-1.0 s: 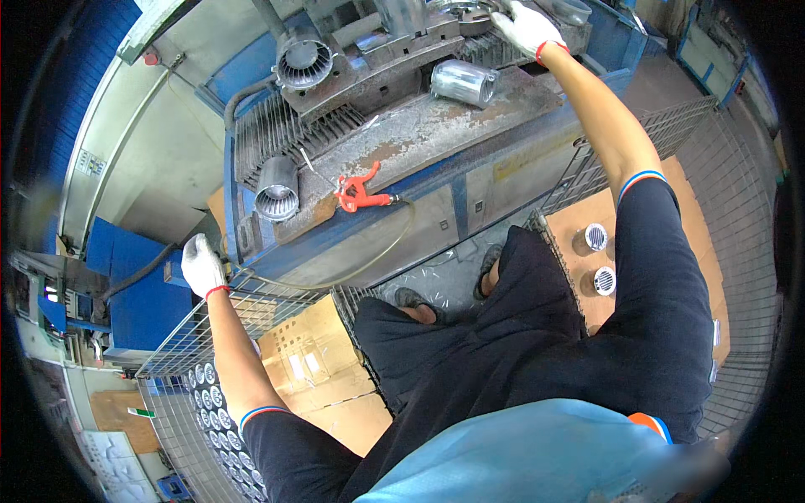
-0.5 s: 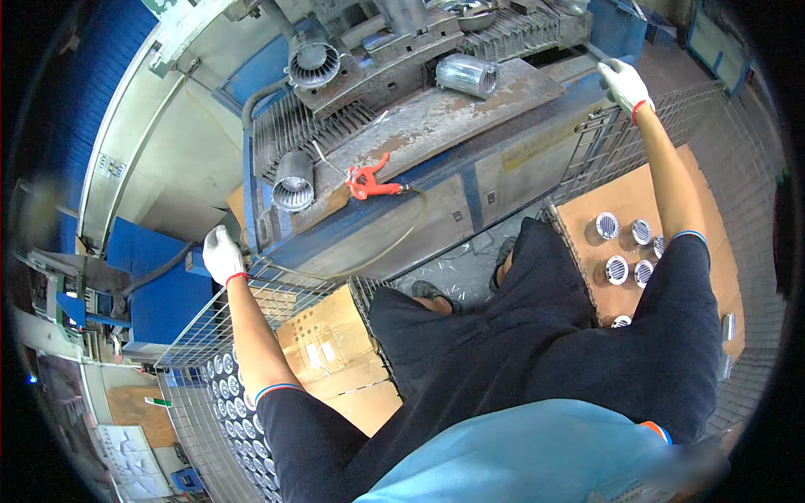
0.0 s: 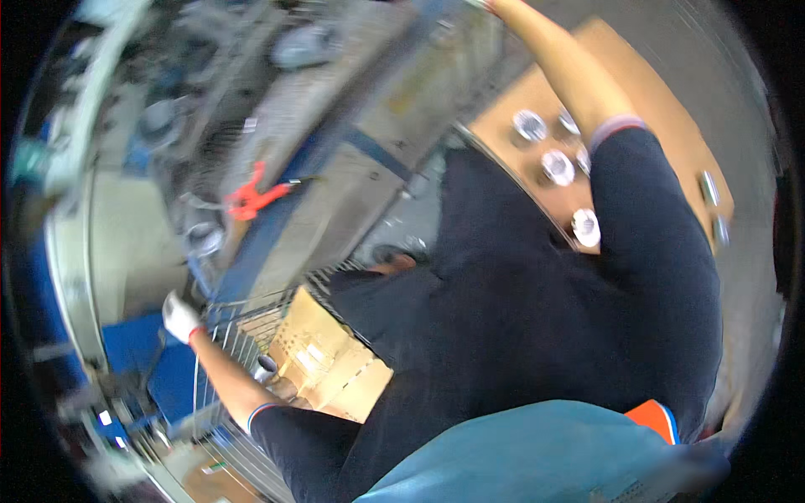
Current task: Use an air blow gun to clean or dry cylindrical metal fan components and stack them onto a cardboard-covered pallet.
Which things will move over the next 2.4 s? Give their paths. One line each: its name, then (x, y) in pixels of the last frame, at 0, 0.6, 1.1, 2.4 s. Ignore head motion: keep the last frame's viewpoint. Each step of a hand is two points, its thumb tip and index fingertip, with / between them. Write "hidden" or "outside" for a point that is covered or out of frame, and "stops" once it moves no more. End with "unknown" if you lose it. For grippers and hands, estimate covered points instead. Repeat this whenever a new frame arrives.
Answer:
red air blow gun: (253, 197) (253, 197) (253, 197) (390, 150)
cylindrical metal fan component: (306, 47) (306, 47) (306, 47) (513, 97)
left hand: (173, 289)/(175, 290) (175, 292)/(175, 289) (175, 283)/(176, 281) (409, 162)/(385, 139)
right hand: outside outside outside (513, 130)/(522, 84)

